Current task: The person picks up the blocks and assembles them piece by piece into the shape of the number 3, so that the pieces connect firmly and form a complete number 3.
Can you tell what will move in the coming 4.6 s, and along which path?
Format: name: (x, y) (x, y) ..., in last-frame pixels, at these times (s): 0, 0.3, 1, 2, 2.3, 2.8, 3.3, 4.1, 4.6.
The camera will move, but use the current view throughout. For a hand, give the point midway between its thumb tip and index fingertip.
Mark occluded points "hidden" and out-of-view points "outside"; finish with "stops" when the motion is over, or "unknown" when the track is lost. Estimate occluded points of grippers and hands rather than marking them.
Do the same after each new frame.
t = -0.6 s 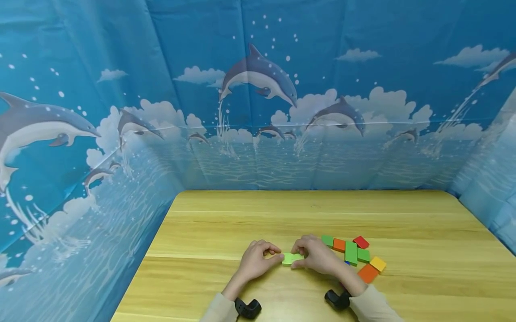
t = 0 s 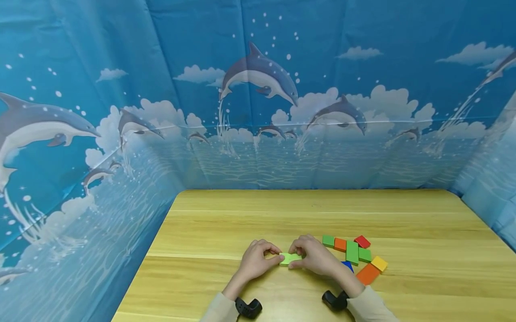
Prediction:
green square block: (328, 241) (328, 241) (328, 241) (327, 243) (324, 247) (314, 252) (310, 257) stops
right hand: (298, 261) (297, 261) (320, 238) (336, 244) (332, 247) (321, 254) (318, 258) stops

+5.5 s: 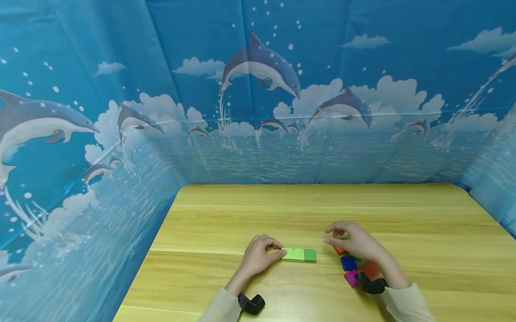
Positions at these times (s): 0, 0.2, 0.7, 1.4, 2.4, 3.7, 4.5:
orange square block: (339, 249) (339, 249) (338, 246) (324, 243) (316, 243) (313, 241) (312, 243)
right hand: (332, 237) (342, 240) (347, 249) (331, 240) (326, 240) (322, 240) (321, 241)

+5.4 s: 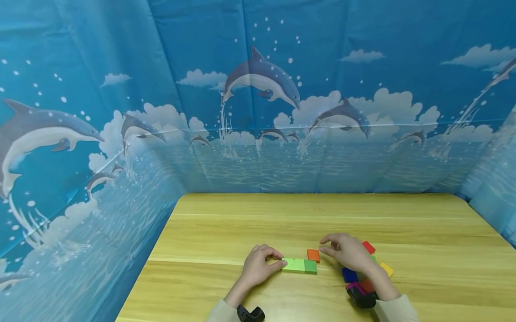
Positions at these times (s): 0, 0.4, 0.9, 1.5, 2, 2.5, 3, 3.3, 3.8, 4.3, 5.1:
blue square block: (350, 276) (350, 276) (349, 275) (335, 276) (322, 278) (322, 280) (320, 281) stops
right hand: (327, 248) (349, 257) (360, 272) (345, 274) (331, 277) (333, 284) (330, 283) (329, 283) (329, 281) (328, 281) (363, 293)

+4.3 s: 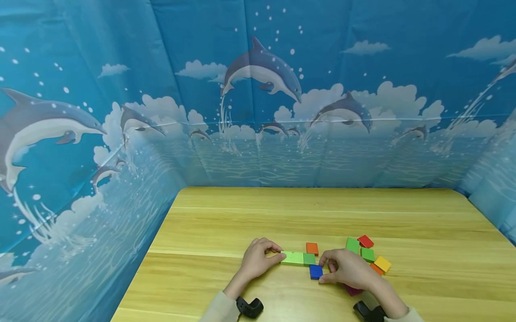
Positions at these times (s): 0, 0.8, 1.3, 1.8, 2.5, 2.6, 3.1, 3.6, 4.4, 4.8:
magenta square block: (353, 291) (354, 286) (352, 289) (355, 295) (331, 293) (328, 292) (323, 290) stops
right hand: (326, 274) (361, 287) (358, 292) (361, 299) (339, 298) (337, 298) (330, 295) stops

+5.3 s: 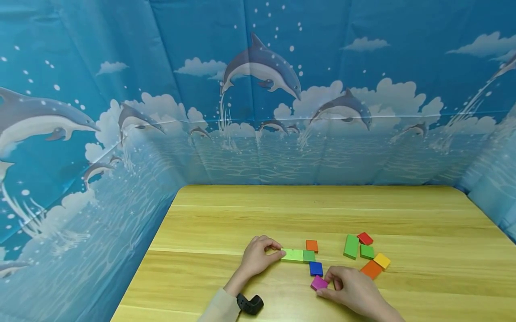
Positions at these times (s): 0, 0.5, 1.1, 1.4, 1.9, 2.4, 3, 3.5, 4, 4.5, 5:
orange rectangular block: (372, 270) (365, 272) (369, 272) (366, 276) (360, 283) (356, 292) (344, 309) (327, 313) (308, 310) (298, 298) (297, 293)
right hand: (329, 289) (363, 273) (375, 273) (372, 277) (369, 280) (367, 291) (354, 308) (336, 311) (316, 309) (306, 296) (308, 296)

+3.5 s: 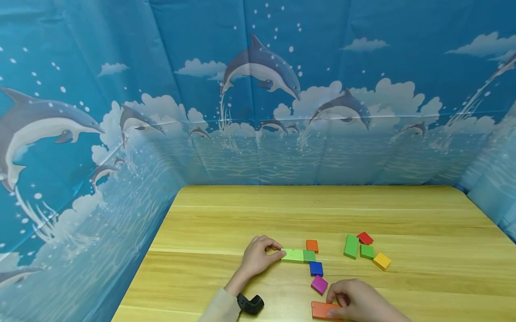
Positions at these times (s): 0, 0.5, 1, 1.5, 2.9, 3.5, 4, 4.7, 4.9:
orange rectangular block: (327, 311) (308, 309) (298, 296) (296, 292) (299, 289) stops
right hand: (335, 309) (316, 308) (306, 295) (308, 295) (314, 294) unknown

